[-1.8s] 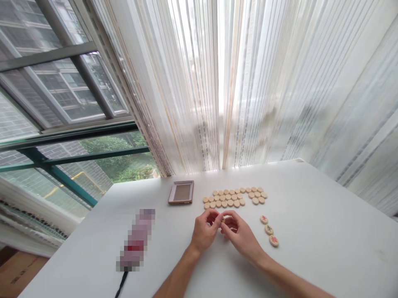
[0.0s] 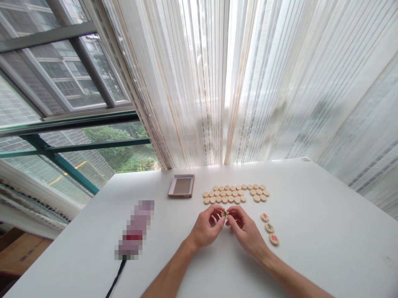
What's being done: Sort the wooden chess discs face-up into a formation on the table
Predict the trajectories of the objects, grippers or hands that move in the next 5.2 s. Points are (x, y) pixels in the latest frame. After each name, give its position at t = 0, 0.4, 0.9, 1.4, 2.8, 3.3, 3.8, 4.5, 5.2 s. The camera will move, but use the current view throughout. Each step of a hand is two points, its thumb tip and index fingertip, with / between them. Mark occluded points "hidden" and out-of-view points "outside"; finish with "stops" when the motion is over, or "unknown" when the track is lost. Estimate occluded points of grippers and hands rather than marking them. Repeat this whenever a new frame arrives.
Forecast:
round wooden chess disc with black character: (225, 214) (225, 217) (223, 215) (224, 215) (225, 216) (226, 216) (225, 218) (229, 217) (278, 226)
left hand: (226, 219)/(225, 212) (225, 216)/(223, 214) (222, 213)/(223, 213) (226, 221)/(225, 213) (225, 216)/(225, 214) (225, 218)/(226, 213) (228, 223)/(228, 215) (227, 225)/(227, 214) (226, 225)/(229, 221)
right hand: (228, 215)/(227, 214) (227, 217)/(225, 217) (226, 217)/(224, 214) (228, 215)/(227, 216) (227, 218)/(227, 216) (228, 217)/(227, 213) (228, 216)/(228, 217) (231, 216)/(231, 214) (277, 221)/(282, 228)

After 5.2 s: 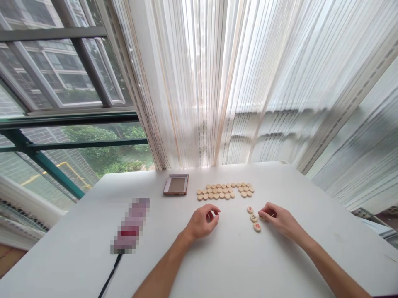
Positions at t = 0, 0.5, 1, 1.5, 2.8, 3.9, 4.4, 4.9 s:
round wooden chess disc with black character: (248, 185) (248, 185) (248, 185) (248, 185) (247, 185) (221, 213) stops
right hand: (260, 212)/(264, 218) (262, 211)/(265, 217) (259, 195)/(257, 196) (258, 189)/(251, 184) (248, 189)/(245, 185) (226, 209)/(223, 209) (224, 210)/(223, 210) (222, 213)/(220, 209)

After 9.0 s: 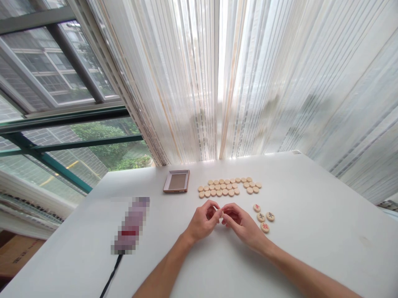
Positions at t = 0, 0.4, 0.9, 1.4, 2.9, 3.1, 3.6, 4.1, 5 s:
round wooden chess disc with black character: (221, 214) (222, 212) (222, 211) (224, 214) (223, 211) (223, 212) (223, 214) (224, 218) (256, 229)
left hand: (222, 211)/(220, 211) (222, 213)/(222, 208) (223, 219)/(223, 209) (224, 221)/(225, 212) (224, 217)/(223, 209) (224, 218)/(223, 209) (225, 219)/(223, 210) (226, 221)/(225, 213) (254, 234)/(254, 224)
right hand: (225, 214)/(222, 213) (226, 212)/(224, 210) (224, 212)/(225, 211) (227, 210)/(227, 214) (226, 212)/(225, 211) (225, 213)/(225, 212) (227, 211)/(225, 212) (243, 234)/(237, 228) (273, 240)/(264, 228)

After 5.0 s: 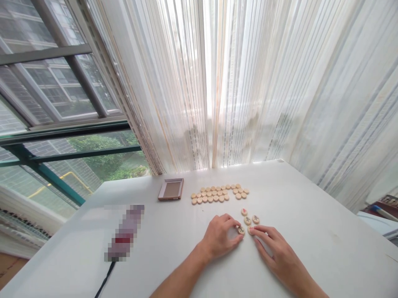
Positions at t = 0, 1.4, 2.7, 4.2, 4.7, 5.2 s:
round wooden chess disc with dark character: (246, 191) (246, 191) (218, 206) (222, 210) stops
left hand: (242, 237)/(241, 227) (240, 235)/(241, 227) (219, 210)/(217, 203) (221, 217)/(221, 207) stops
right hand: (258, 241)/(250, 231) (254, 195)/(249, 191) (218, 205)/(218, 210) (225, 209)/(222, 208) (240, 193)/(238, 194) (227, 211)/(223, 209)

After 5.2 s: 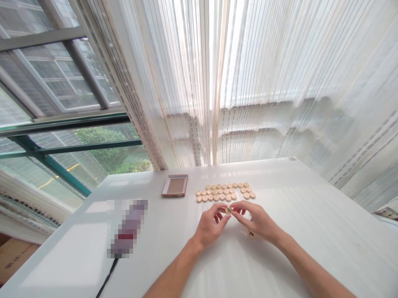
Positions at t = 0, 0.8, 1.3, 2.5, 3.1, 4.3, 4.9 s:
round wooden chess disc with dark character: (229, 210) (230, 213) (231, 210) (231, 213) (232, 211) (233, 212) (246, 198)
right hand: (235, 212)/(231, 209) (235, 211)/(231, 214) (235, 214)/(232, 212) (235, 214)/(231, 208) (235, 215)/(229, 206) (237, 213)/(229, 207) (247, 198)/(245, 197)

